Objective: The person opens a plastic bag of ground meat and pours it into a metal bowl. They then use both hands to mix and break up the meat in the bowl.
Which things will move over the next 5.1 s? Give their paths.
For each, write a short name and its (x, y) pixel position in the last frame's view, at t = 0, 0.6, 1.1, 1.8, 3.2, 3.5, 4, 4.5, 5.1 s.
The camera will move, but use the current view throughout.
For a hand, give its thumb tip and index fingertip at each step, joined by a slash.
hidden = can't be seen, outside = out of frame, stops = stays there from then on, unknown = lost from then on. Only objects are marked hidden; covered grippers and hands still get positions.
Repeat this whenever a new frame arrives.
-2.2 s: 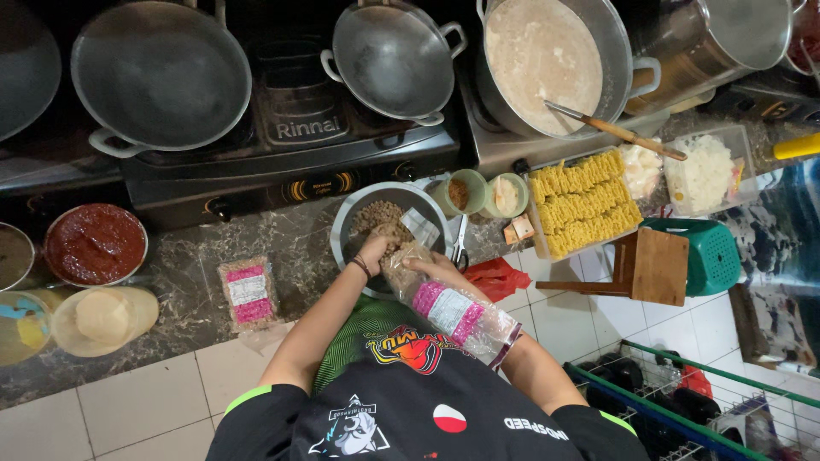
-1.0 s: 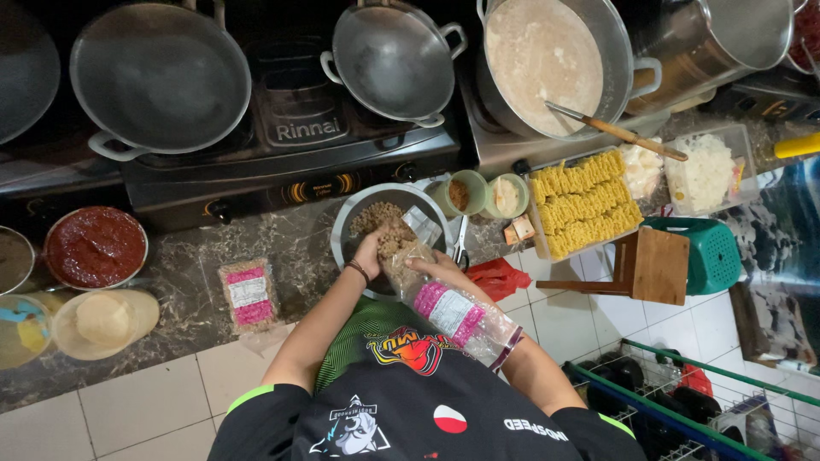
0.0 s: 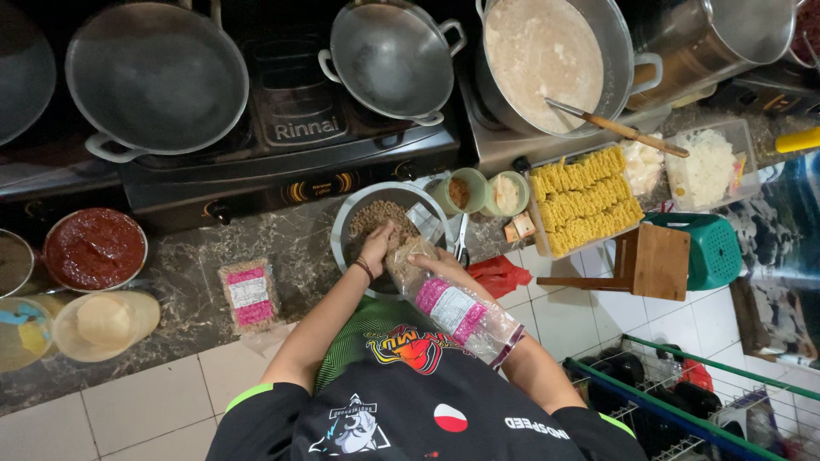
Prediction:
large clear plastic bag with pink label: (452, 309) (452, 309) (451, 309) (451, 298) (439, 295) (444, 289) (440, 280) (427, 283) (428, 284)
brown ground meat: (391, 234) (391, 235) (390, 235) (389, 238) (389, 229) (390, 230) (389, 228) (381, 219) (381, 225)
left hand: (393, 224)/(401, 224) (401, 234)/(400, 228) (394, 231)/(396, 227) (411, 232)/(420, 243) (403, 227)/(408, 230) (411, 227)/(418, 240) (412, 220)/(416, 232) (405, 219)/(411, 225) (391, 217)/(397, 215)
right hand: (412, 257)/(416, 252) (413, 259)/(416, 253) (413, 258)/(417, 254) (412, 265)/(419, 255) (409, 253)/(421, 243) (411, 243)/(411, 241) (410, 234)/(406, 235) (402, 238)/(423, 241) (404, 236)/(418, 233)

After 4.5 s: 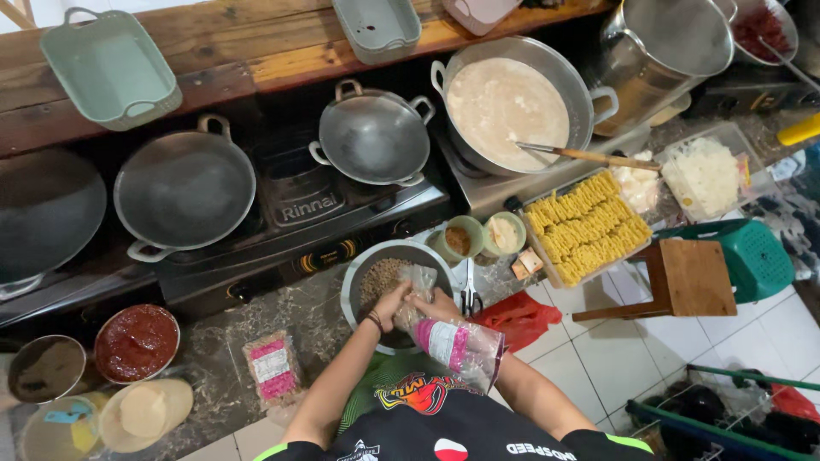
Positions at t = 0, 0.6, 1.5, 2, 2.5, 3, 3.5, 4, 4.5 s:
large clear plastic bag with pink label: (443, 339) (445, 340) (462, 322) (465, 336) (507, 368) (524, 384) (558, 335) (559, 326) (567, 221)
brown ground meat: (388, 286) (389, 291) (398, 298) (395, 304) (384, 306) (381, 309) (368, 315) (374, 307) (372, 314)
left hand: (409, 281)/(416, 285) (397, 282)/(402, 279) (406, 287)/(419, 296) (390, 291)/(403, 293) (374, 290)/(381, 290) (370, 292)/(379, 292) (353, 299)/(362, 297) (359, 294)/(368, 291) (359, 299)/(362, 298)
right hand: (410, 299)/(433, 298) (410, 297)/(427, 291) (418, 291)/(420, 297) (429, 298)/(443, 296) (497, 303)/(496, 293) (535, 338)/(530, 334) (558, 344)/(563, 346) (572, 339)/(574, 336) (594, 233)/(593, 231)

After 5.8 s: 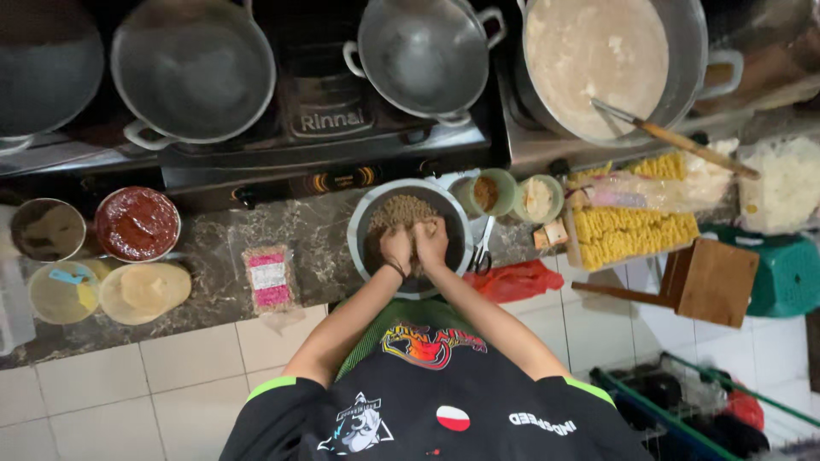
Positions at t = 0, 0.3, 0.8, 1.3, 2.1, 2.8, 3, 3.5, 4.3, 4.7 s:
left hand: (400, 222)/(400, 224) (404, 231)/(410, 231) (402, 227)/(412, 228) (407, 234)/(405, 231) (417, 221)/(417, 218) (411, 226)/(421, 230) (412, 229)/(423, 229) (412, 235)/(414, 236) (408, 230)/(409, 231) (407, 229)/(414, 231)

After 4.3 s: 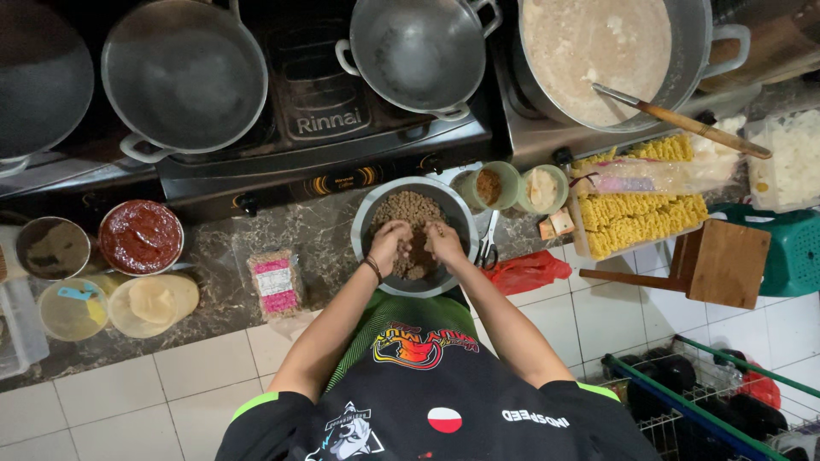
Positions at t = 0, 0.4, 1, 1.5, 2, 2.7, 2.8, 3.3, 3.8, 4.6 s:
left hand: (407, 225)/(408, 226) (406, 224)/(413, 226) (405, 215)/(405, 209) (407, 222)/(408, 210) (411, 226)/(414, 222) (392, 219)/(386, 214) (393, 222)/(390, 218) (413, 219)/(413, 211) (405, 213)/(408, 204) (404, 238)/(399, 209)
right hand: (429, 225)/(425, 230) (429, 228)/(427, 222) (414, 228)/(406, 223) (418, 225)/(413, 219) (423, 220)/(412, 219) (422, 269)/(422, 260) (419, 268)/(417, 266) (419, 230)/(408, 230) (419, 226)/(409, 221) (419, 263)/(416, 255)

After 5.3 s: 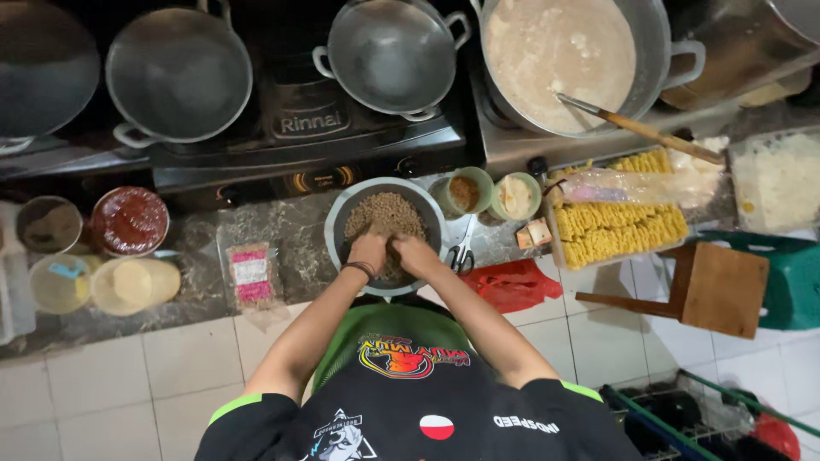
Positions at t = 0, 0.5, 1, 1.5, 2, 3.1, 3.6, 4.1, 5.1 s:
small meat packet with pink label: (251, 274) (251, 274) (249, 271) (227, 287) (214, 292) (221, 304) (228, 304) (226, 303) (248, 286)
black-handled scissors: (463, 250) (466, 238) (461, 245) (468, 289) (292, 290) (270, 280) (275, 277) (264, 276) (456, 235)
left hand: (383, 244)/(389, 234) (327, 289)/(308, 279) (290, 288)/(248, 313) (243, 315)/(211, 313) (212, 307)/(220, 291) (235, 277)/(241, 267) (245, 288)/(255, 275) (245, 285)/(240, 269) (256, 283)/(237, 276)
right hand: (402, 255)/(396, 250) (457, 242)/(471, 236) (451, 253)/(472, 240) (454, 300)/(471, 280) (325, 315)/(311, 275) (289, 304)/(265, 261) (286, 294)/(272, 263) (267, 300)/(257, 265) (455, 253)/(457, 250)

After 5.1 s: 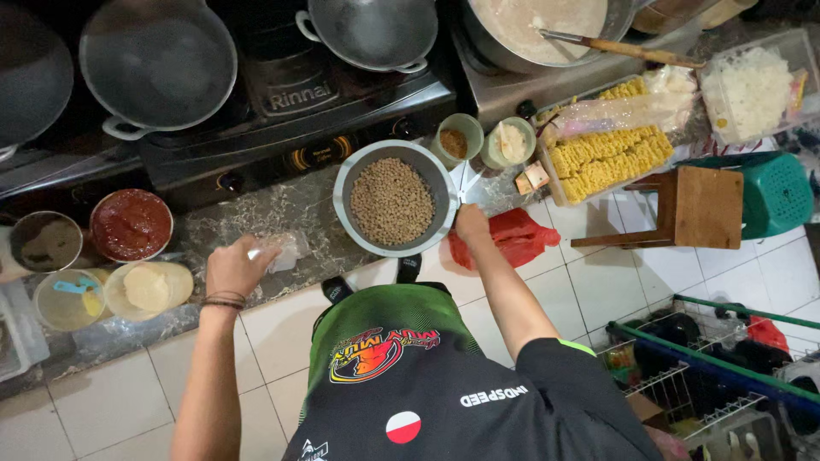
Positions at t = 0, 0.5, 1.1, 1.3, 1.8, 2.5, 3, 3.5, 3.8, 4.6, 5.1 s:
small meat packet with pink label: (273, 251) (285, 256) (303, 205) (303, 190) (322, 198) (303, 202) (299, 212) (308, 221) stops
clear plastic strip: hidden hidden (265, 271) (304, 257) (483, 191) (494, 208) stops
left hand: (278, 251)/(259, 248) (300, 252)/(286, 274) (262, 256)/(260, 273) (286, 244)/(286, 256) (330, 215)/(316, 208) (287, 194)/(286, 190) (290, 197)/(292, 196) (303, 217)/(300, 213) (304, 216)/(300, 213) (290, 217)/(279, 207) (299, 212)/(301, 210)
right hand: (462, 211)/(464, 209) (303, 279)/(292, 272) (300, 205)/(295, 201) (295, 211)/(291, 183) (482, 205)/(480, 205) (343, 197)/(345, 187) (304, 216)/(296, 209) (303, 228)/(303, 216) (313, 219)/(312, 214) (322, 230)/(315, 217) (317, 237)/(312, 217)

